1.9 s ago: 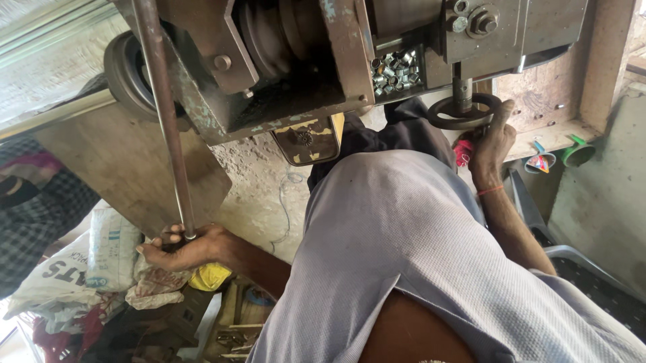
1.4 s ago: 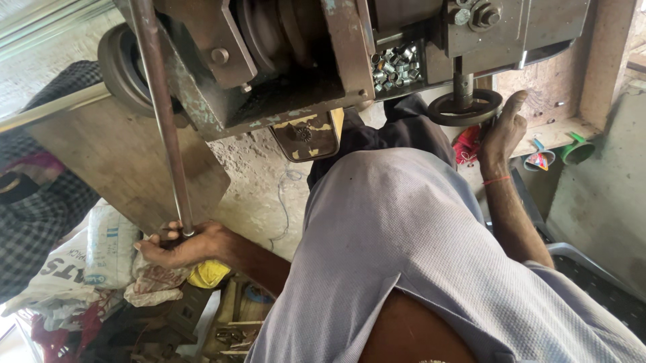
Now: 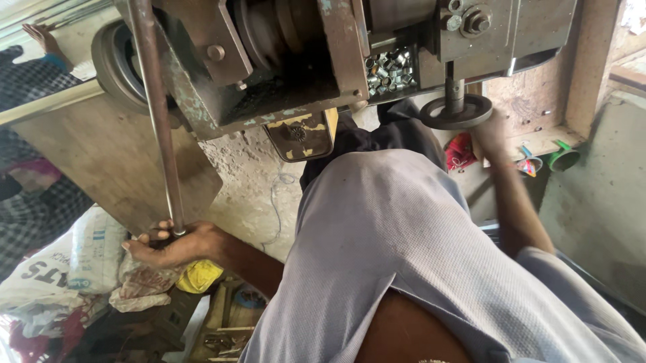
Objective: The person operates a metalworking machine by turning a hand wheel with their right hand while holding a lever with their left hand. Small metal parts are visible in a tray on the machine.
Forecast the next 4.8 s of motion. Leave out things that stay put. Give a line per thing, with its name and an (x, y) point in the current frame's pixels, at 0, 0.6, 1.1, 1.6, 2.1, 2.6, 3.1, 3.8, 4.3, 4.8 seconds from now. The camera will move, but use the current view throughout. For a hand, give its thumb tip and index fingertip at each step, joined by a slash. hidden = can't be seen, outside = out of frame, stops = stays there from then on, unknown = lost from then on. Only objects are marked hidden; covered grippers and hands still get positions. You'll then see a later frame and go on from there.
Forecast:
long steel lever: (158, 114) (163, 116) (172, 121) (162, 129) (162, 121) stops
right hand: (461, 116)/(457, 103) (514, 103)/(474, 108) (438, 123)/(440, 128) (430, 136)/(425, 132) (444, 127)/(434, 130) (487, 110)/(459, 117) (514, 104)/(474, 121) (430, 133)/(429, 135) (451, 124)/(437, 136) (494, 106)/(464, 115)

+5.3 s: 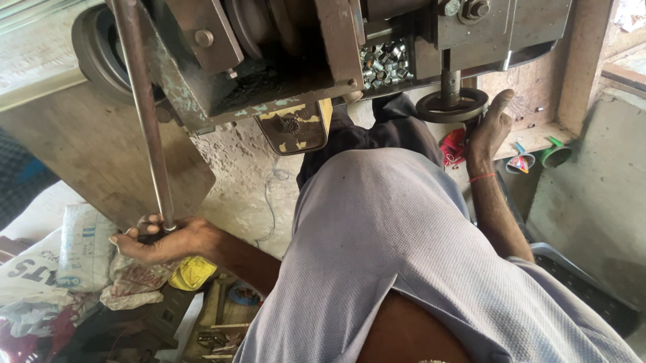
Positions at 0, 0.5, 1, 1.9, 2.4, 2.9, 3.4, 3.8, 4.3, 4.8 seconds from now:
long steel lever: (147, 110) (150, 109) (152, 108) (144, 102) (159, 103) (154, 100) (152, 99) (143, 99) stops
right hand: (512, 93)/(471, 113) (440, 107)/(442, 109) (442, 108)/(435, 97) (506, 103)/(469, 102) (503, 104)/(468, 123) (461, 119)/(453, 119) (425, 118)/(418, 114) (435, 120)/(427, 113) (501, 101)/(462, 105) (426, 117)/(424, 129)

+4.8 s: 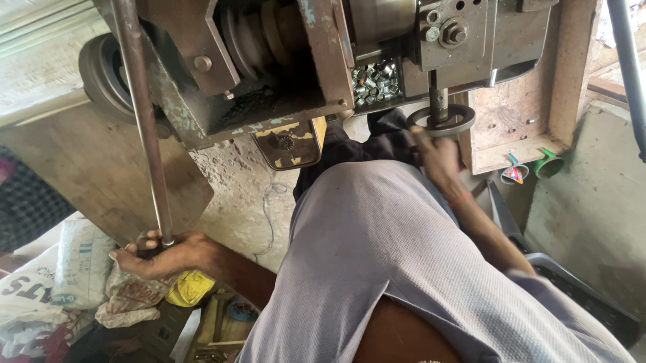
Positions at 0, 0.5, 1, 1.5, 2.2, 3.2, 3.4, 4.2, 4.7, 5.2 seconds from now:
right hand: (421, 127)/(419, 138) (418, 146)/(413, 147) (429, 136)/(423, 130) (468, 116)/(444, 127) (425, 127)/(417, 136) (437, 127)/(429, 127) (420, 128)/(422, 127) (478, 116)/(450, 136) (446, 134)/(438, 138) (415, 138)/(414, 136)

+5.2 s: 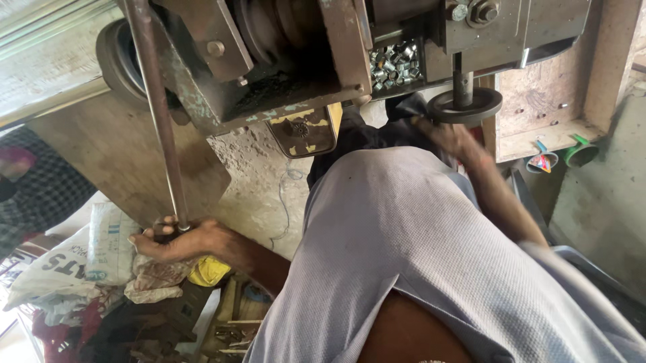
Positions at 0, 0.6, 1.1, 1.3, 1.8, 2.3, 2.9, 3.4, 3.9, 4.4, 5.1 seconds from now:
right hand: (435, 125)/(433, 122) (496, 99)/(470, 105) (526, 92)/(485, 99) (443, 116)/(440, 127) (436, 126)/(438, 131) (462, 118)/(453, 107) (524, 95)/(485, 96) (492, 103)/(466, 124) (459, 129)/(450, 131) (441, 131)/(437, 130) (524, 95)/(483, 101)

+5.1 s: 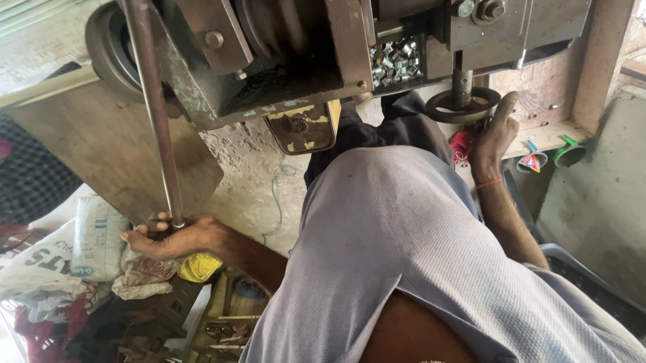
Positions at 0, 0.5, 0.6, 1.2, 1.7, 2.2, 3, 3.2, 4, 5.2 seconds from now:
right hand: (521, 98)/(480, 102) (495, 103)/(468, 110) (444, 113)/(439, 122) (440, 114)/(439, 112) (473, 107)/(465, 102) (523, 97)/(481, 105) (470, 107)/(466, 102) (448, 136)/(437, 136) (444, 112)/(443, 108) (478, 104)/(470, 109)

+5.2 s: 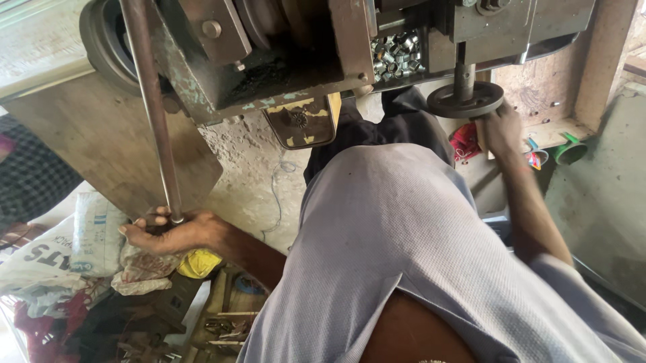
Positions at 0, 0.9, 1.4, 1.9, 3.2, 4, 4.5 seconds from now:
right hand: (482, 101)/(474, 107) (463, 106)/(460, 95) (524, 87)/(481, 98) (440, 109)/(438, 116) (445, 110)/(437, 120) (456, 109)/(446, 122) (442, 130)/(436, 129)

